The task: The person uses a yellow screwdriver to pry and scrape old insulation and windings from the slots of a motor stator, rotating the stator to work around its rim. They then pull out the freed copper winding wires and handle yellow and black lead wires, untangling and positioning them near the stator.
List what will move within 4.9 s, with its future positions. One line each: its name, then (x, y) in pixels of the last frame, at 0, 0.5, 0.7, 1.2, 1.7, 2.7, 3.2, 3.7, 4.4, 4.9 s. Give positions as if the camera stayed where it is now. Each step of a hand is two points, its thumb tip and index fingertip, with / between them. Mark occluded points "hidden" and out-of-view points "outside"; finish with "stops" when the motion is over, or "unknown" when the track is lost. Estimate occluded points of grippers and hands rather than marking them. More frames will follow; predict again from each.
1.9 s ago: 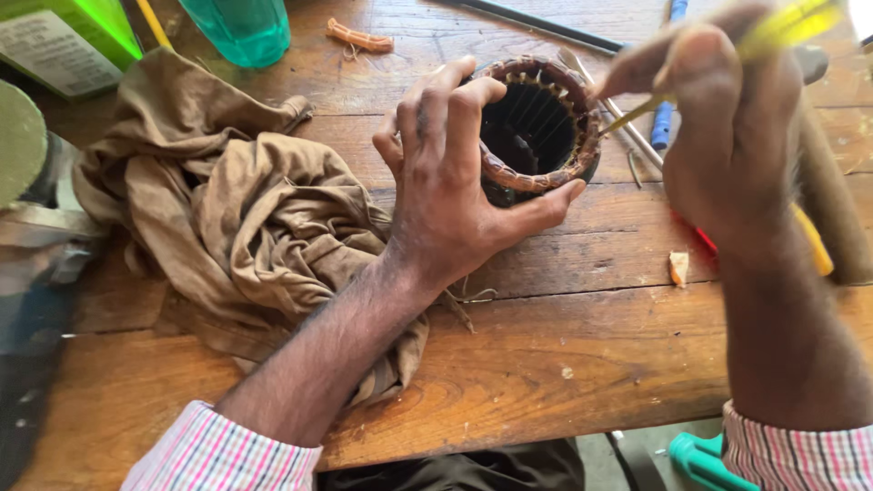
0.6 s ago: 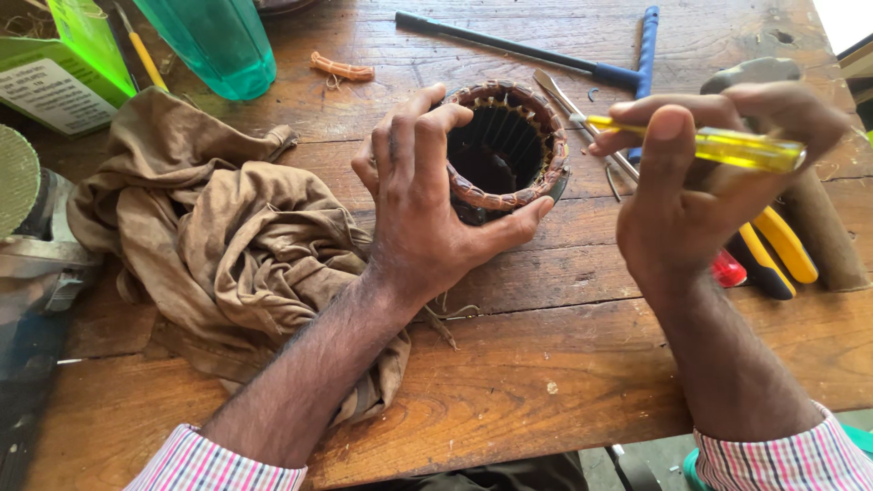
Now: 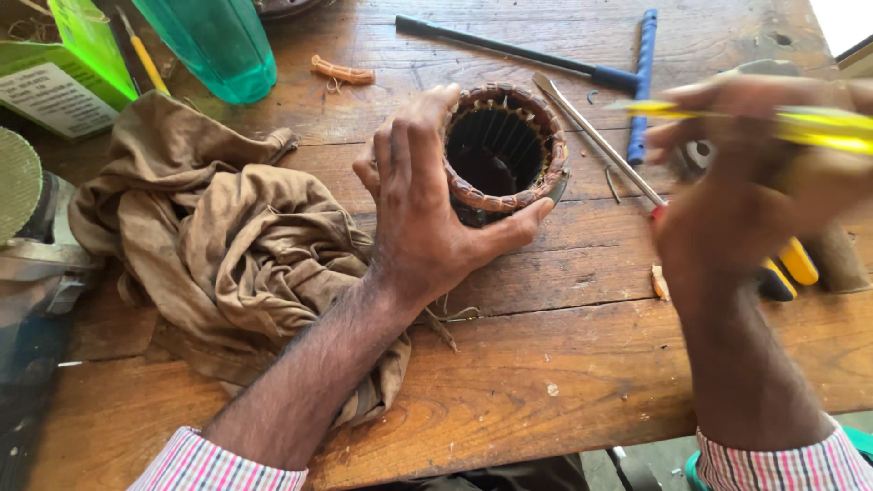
yellow screwdriver: (757, 121) (764, 116) (732, 113) (672, 133) (748, 109) (747, 110) (698, 129) (657, 116) (669, 160) (668, 115)
right hand: (712, 106)/(794, 91) (707, 112)/(768, 92) (692, 110)/(746, 95) (664, 117)/(702, 110) (700, 93)/(738, 89) (706, 90)/(747, 81) (685, 106)/(739, 112) (674, 93)/(718, 90) (629, 141)/(700, 135) (663, 83)/(705, 75)

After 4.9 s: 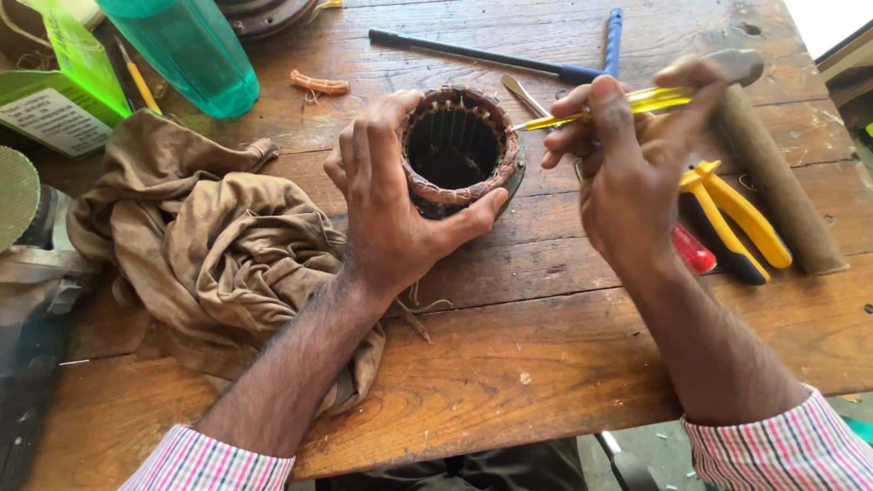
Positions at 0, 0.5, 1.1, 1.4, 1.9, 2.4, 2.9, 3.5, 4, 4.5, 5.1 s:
yellow screwdriver: (621, 106) (644, 118) (611, 139) (636, 139) (604, 163) (610, 158) (591, 201) (550, 260) (548, 250) (534, 251) (526, 244)
left hand: (498, 199)/(414, 100) (503, 203)/(417, 99) (502, 195)/(492, 154) (509, 194)/(489, 155) (492, 158)/(482, 147) (427, 134)/(419, 86) (479, 252)/(444, 169) (497, 222)/(436, 172) (494, 227)/(427, 165) (488, 230)/(426, 180) (490, 227)/(426, 178)
right hand: (610, 76)/(653, 66) (622, 93)/(686, 88) (587, 117)/(635, 114) (624, 126)/(688, 112) (575, 144)/(635, 146) (578, 149)/(645, 146) (553, 198)/(646, 187) (536, 256)/(560, 247) (527, 255)/(530, 225) (529, 255)/(535, 235) (519, 258)/(530, 234)

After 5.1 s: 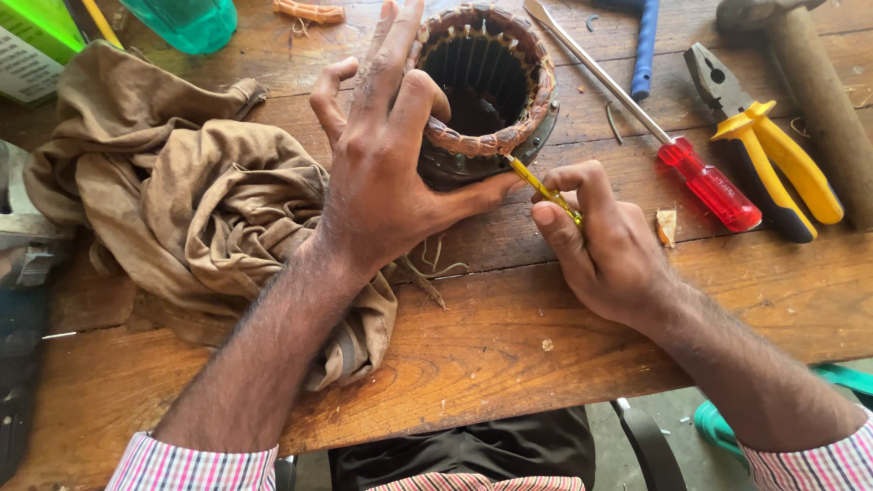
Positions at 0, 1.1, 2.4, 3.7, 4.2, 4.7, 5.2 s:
yellow screwdriver: (550, 196) (564, 160) (544, 190) (569, 183) (559, 187) (555, 177) (534, 169)
left hand: (511, 177)/(438, 120) (503, 175)/(444, 110) (518, 190)/(441, 110) (519, 179)/(459, 148) stops
right hand: (542, 213)/(554, 186) (496, 177)/(534, 109) (502, 166)/(532, 148) (546, 185)/(549, 179) (540, 189)/(537, 192) (538, 175)/(542, 177) (543, 170)/(539, 180)

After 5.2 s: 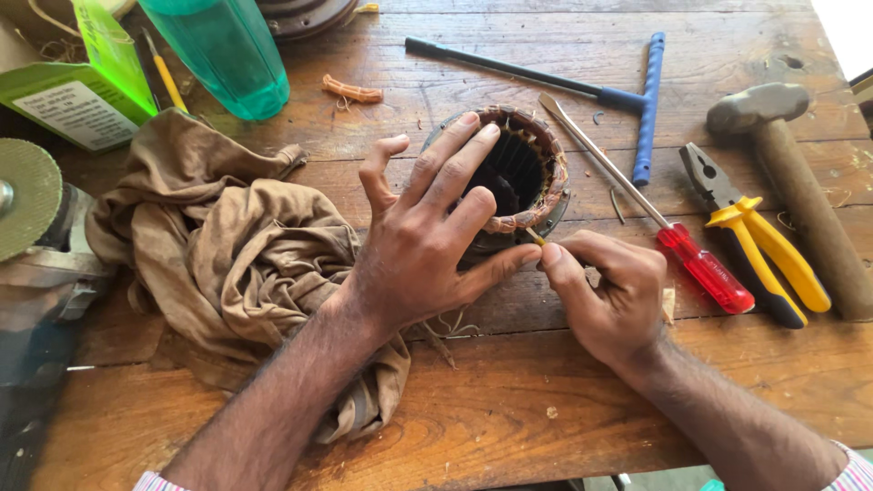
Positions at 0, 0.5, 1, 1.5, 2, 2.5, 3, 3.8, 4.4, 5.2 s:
yellow screwdriver: (544, 244) (543, 241) (620, 241) (571, 274) (556, 261) (588, 274) (584, 270) stops
left hand: (537, 251)/(481, 218) (535, 250)/(480, 219) (519, 249)/(482, 213) (502, 252)/(481, 213) (503, 253)/(477, 212) (509, 228)/(501, 213) (513, 222)/(510, 206) (511, 215)/(503, 208) (509, 225)/(503, 207) (504, 231)/(497, 209)
right hand: (553, 246)/(548, 254) (551, 252)/(545, 260) (559, 224)/(596, 205) (525, 240)/(536, 212) (524, 219)/(536, 211) (562, 230)/(545, 216) (545, 219)/(544, 204) (537, 218)/(546, 203) (542, 222)/(552, 198) (530, 233)/(543, 207)

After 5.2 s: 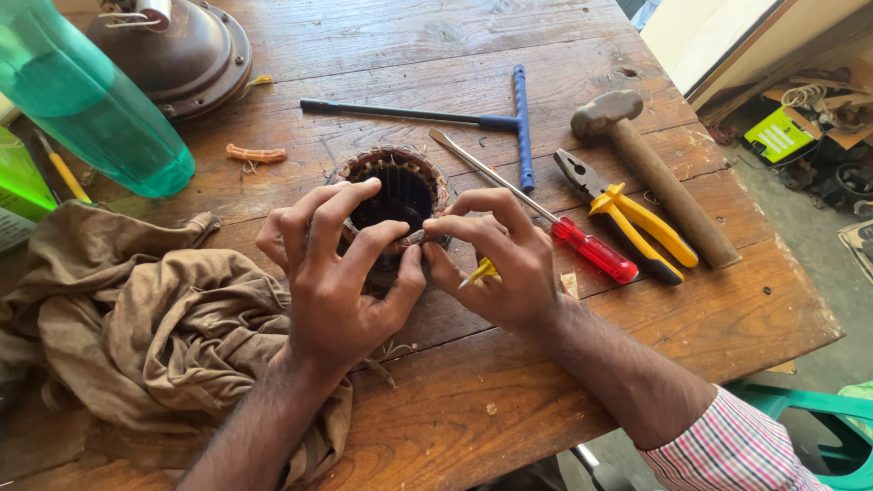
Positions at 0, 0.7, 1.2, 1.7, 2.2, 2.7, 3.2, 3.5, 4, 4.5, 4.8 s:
yellow screwdriver: (484, 269) (470, 284) (461, 286) (457, 288) (469, 285) (466, 278) (455, 273) (486, 245) (504, 245) (502, 236) (517, 205)
right hand: (434, 250)/(434, 225) (436, 248)/(428, 224) (432, 253)/(428, 224) (432, 257)/(427, 224) (436, 250)/(428, 221) (434, 249)/(448, 237) (432, 250)/(441, 233) (445, 216)/(462, 216) (454, 218)/(479, 201) (463, 228)/(482, 184) (495, 198)/(497, 181)

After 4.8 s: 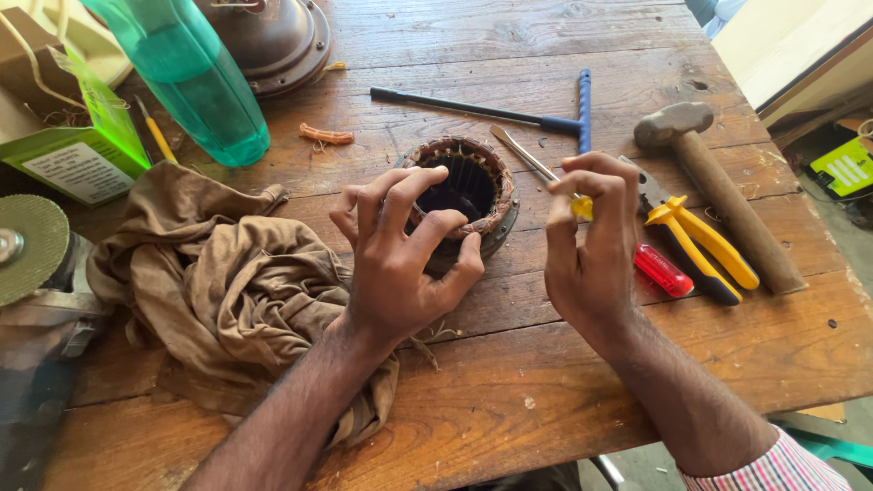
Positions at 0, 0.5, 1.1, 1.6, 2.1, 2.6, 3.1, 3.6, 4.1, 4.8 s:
yellow screwdriver: (580, 207) (561, 203) (577, 244) (590, 254) (572, 272) (577, 259) (579, 226) (562, 188) (553, 186) (574, 217)
left hand: (469, 239)/(455, 228) (475, 236)/(462, 223) (471, 240)/(453, 230) (485, 250)/(450, 226) (490, 248)/(452, 224) (496, 246)/(457, 223) (506, 248)/(461, 223) (506, 249)/(462, 226) (496, 247)/(454, 228) (495, 256)/(457, 228)
right hand: (557, 198)/(562, 181) (542, 203)/(542, 184) (530, 229)/(547, 201) (541, 241)/(585, 223) (527, 259)/(573, 243) (540, 252)/(586, 235) (528, 212)/(564, 201) (504, 208)/(534, 195) (493, 201)/(524, 191) (574, 208)/(570, 205)

